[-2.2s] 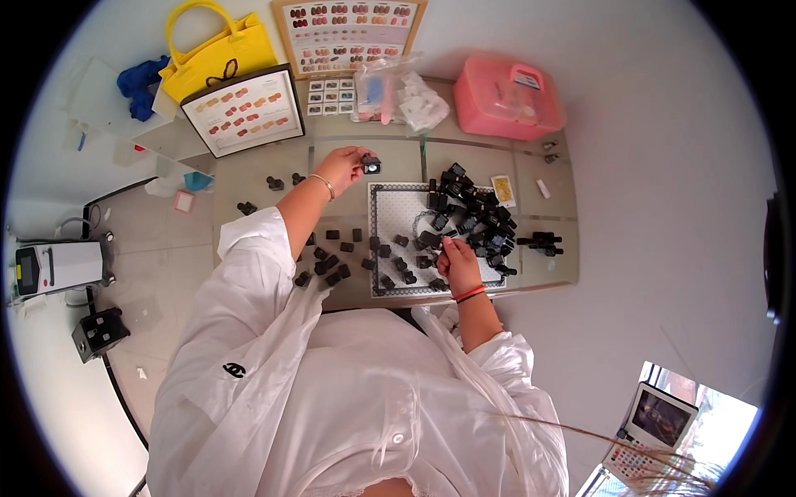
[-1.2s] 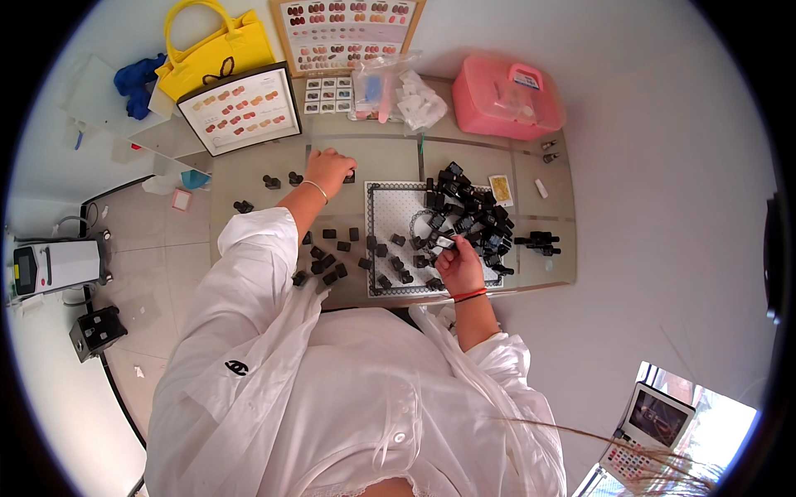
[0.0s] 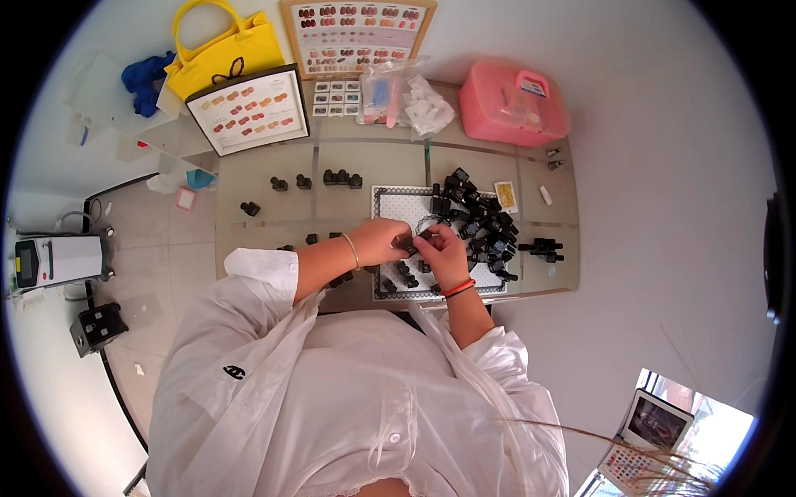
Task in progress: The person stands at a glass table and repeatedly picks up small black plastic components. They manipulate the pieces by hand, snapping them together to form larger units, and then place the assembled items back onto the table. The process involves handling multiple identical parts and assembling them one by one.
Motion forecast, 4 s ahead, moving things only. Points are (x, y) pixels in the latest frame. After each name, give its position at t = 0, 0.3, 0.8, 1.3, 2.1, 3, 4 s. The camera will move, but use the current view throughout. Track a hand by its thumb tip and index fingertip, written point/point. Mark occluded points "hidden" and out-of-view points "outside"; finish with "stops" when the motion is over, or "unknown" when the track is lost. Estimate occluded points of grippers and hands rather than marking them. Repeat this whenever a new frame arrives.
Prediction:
small black nail polish bottle: (423, 239) (417, 242) (436, 246) (440, 248) (435, 241) (371, 179) (369, 177)
left hand: (406, 259)/(404, 240) (398, 249)/(401, 234) (354, 182)/(354, 181) (346, 174)/(350, 178) (412, 248)/(433, 223) (368, 178)/(366, 177) (374, 258)/(384, 246)
right hand: (417, 238)/(423, 238) (408, 248)/(417, 242) (426, 249)/(438, 246) (427, 250)/(439, 246) (421, 245)/(430, 238) (458, 246)/(454, 245) (478, 250)/(478, 246)

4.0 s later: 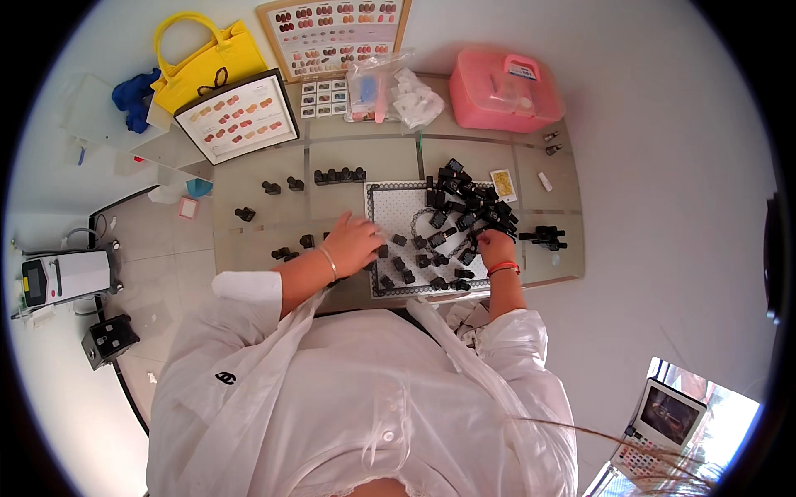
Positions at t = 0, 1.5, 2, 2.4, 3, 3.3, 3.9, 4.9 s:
small black nail polish bottle: hidden (380, 255) (377, 258) (363, 255) (376, 273) (397, 299) (489, 416) (486, 482)
left hand: (370, 255)/(380, 243) (389, 267)/(385, 237) (386, 267)/(381, 245) (369, 266)/(367, 250) (382, 293)/(378, 275) (404, 324)/(385, 301) (499, 398)/(470, 415) (474, 486)/(482, 476)
right hand: (479, 241)/(478, 237) (399, 270)/(385, 246) (390, 270)/(384, 249) (384, 276)/(383, 256) (388, 282)/(397, 280) (411, 289)/(415, 306) (501, 424)/(510, 422) (493, 494)/(504, 491)

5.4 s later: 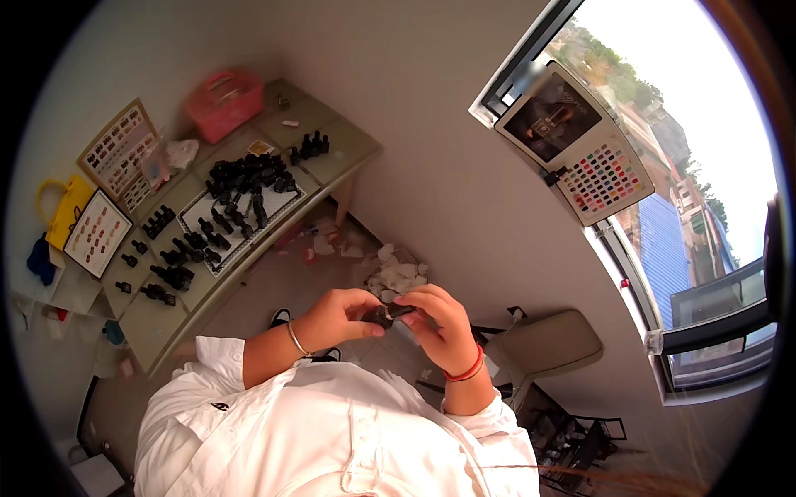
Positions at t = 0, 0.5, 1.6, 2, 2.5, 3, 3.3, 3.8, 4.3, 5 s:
small black nail polish bottle: (382, 316) (362, 303) (208, 243) (171, 241) (159, 247) (140, 236) (146, 241) (151, 246) stops
left hand: (382, 334)/(383, 314) (365, 324)/(366, 304) (212, 254)/(214, 249) (170, 247)/(174, 253) (166, 253)/(164, 247) (146, 237)/(141, 235) (152, 243)/(146, 240) (157, 249)/(151, 245) (158, 250)/(153, 247) (145, 256)/(144, 251)
right hand: (408, 316)/(404, 299) (390, 301)/(390, 286) (220, 224)/(230, 229) (169, 230)/(181, 230) (157, 236)/(173, 238) (199, 186)/(208, 195) (227, 170)/(231, 176) (250, 155)/(252, 164) (248, 164)/(251, 170) (246, 173)/(248, 179)

